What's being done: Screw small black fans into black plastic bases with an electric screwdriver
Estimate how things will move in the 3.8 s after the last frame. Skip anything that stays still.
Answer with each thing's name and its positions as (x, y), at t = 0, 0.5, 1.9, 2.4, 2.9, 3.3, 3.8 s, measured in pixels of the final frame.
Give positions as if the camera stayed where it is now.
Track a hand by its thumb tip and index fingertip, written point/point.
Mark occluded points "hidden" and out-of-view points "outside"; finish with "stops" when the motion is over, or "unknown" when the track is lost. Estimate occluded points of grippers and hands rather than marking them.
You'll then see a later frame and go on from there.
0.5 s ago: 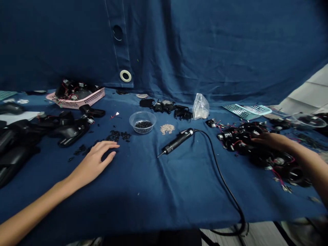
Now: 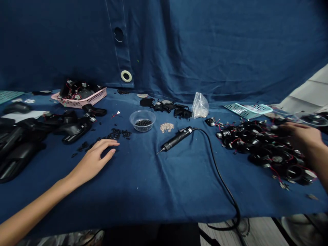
small black fan with wires: hidden hidden hidden hidden (187, 129) (156, 160) (156, 162)
small black fan with wires: hidden hidden hidden hidden (206, 144) (179, 177) (182, 174)
left hand: (116, 151)/(119, 145) (127, 151)/(131, 146) (127, 159)/(132, 156) (127, 159)/(132, 157) (158, 154)/(159, 139) (156, 169)/(156, 151) (151, 176)/(148, 158)

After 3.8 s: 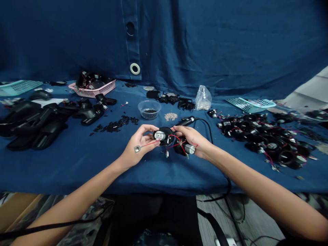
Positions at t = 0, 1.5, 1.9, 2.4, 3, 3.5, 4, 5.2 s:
black electric screwdriver: (184, 123) (184, 123) (184, 123) (184, 123) (184, 123) (179, 125) (192, 118) (196, 119)
small black fan with wires: (162, 135) (135, 143) (136, 144) (135, 143) (144, 137) (146, 138) (152, 143) (168, 143)
small black fan with wires: (183, 147) (200, 106) (165, 97) (161, 103) (164, 108) stops
left hand: (159, 142)/(157, 130) (133, 143)/(132, 139) (132, 143)/(132, 140) (136, 148)/(134, 136) (143, 142)/(144, 132) (150, 142)/(147, 133) (155, 149)/(154, 140) (152, 91)/(151, 88)
right hand: (173, 127)/(171, 131) (203, 103)/(202, 100) (169, 92)/(167, 94) (163, 99)/(163, 101) (173, 110)/(173, 109) (169, 123)/(187, 119) (189, 114)/(186, 119) (191, 116)/(192, 119)

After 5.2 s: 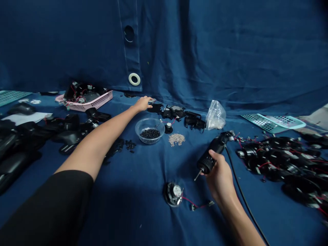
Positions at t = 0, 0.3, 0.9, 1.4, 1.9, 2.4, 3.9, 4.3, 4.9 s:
black electric screwdriver: (213, 153) (210, 152) (209, 149) (199, 155) (202, 154) stops
small black fan with wires: (174, 193) (174, 193) (174, 193) (174, 193) (173, 194) (176, 180) (167, 182) stops
black oblong plastic base: (155, 107) (156, 106) (141, 127) (145, 175) (150, 184) (150, 175) (151, 184) (150, 186) (154, 187)
left hand: (153, 105)/(152, 102) (156, 107)/(154, 106) (142, 135)/(139, 128) (147, 187)/(149, 169) (151, 203)/(158, 181) (154, 190)/(157, 172) (147, 196)/(152, 182) (151, 201)/(156, 188) (154, 202)/(157, 191)
right hand: (208, 151)/(209, 155) (205, 150)/(206, 154) (205, 149)/(205, 154) (200, 155)/(204, 150) (175, 205)/(178, 197) (176, 190)/(174, 179) (163, 192)/(163, 183) (163, 192)/(165, 181) (163, 192)/(166, 182)

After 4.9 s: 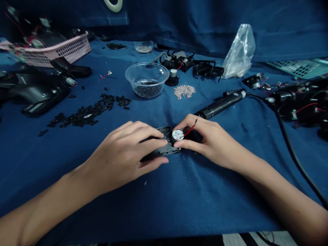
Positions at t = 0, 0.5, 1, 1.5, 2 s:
black electric screwdriver: (220, 105) (220, 105) (220, 105) (215, 107) (239, 95)
black oblong plastic base: (160, 143) (159, 143) (160, 144) (172, 154) (185, 165)
left hand: (163, 158)/(166, 145) (163, 157)/(166, 144) (162, 156)/(166, 143) (186, 160)/(187, 135) (192, 139)/(160, 144)
right hand: (175, 146)/(177, 135) (174, 154)/(170, 125) (174, 160)/(167, 126) (218, 90)/(224, 96) (232, 92)/(229, 102)

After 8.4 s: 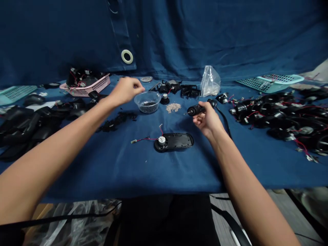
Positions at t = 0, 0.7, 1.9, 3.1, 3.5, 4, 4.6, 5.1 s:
black electric screwdriver: (202, 108) (197, 109) (194, 109) (191, 111) (190, 112) (189, 112) (189, 113) (216, 94)
left hand: (146, 84)/(144, 83) (149, 108)/(148, 108) (169, 109)/(168, 108) (172, 123)/(172, 125) (170, 123)/(171, 124) (171, 124)/(171, 125) (169, 123)/(170, 124) (167, 149)/(168, 130)
right hand: (200, 103)/(197, 110) (195, 104)/(192, 111) (192, 104)/(191, 111) (189, 106)/(186, 114) (188, 105)/(185, 115) (186, 105)/(185, 116) (186, 107)/(184, 115) (206, 96)/(207, 96)

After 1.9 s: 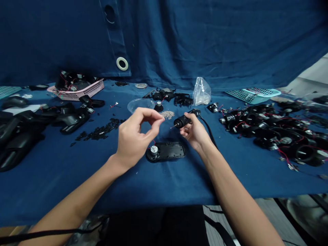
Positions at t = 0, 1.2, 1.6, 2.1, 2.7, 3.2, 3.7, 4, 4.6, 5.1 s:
black electric screwdriver: (187, 118) (183, 120) (183, 121) (182, 121) (182, 122) (207, 106) (183, 94) (181, 96) (177, 99) (166, 99)
left hand: (161, 120)/(160, 119) (164, 133)/(165, 135) (163, 132)/(163, 134) (163, 133)/(163, 135) (161, 133)/(163, 133) (159, 159)/(160, 139) (161, 162)/(161, 144) stops
right hand: (185, 113)/(183, 120) (181, 115)/(179, 123) (180, 115)/(178, 124) (179, 114)/(178, 124) (179, 116)/(177, 123) (197, 107)/(199, 107) (187, 94)/(168, 108) (184, 99)/(166, 112) (175, 105)/(161, 116) (162, 115)/(155, 120)

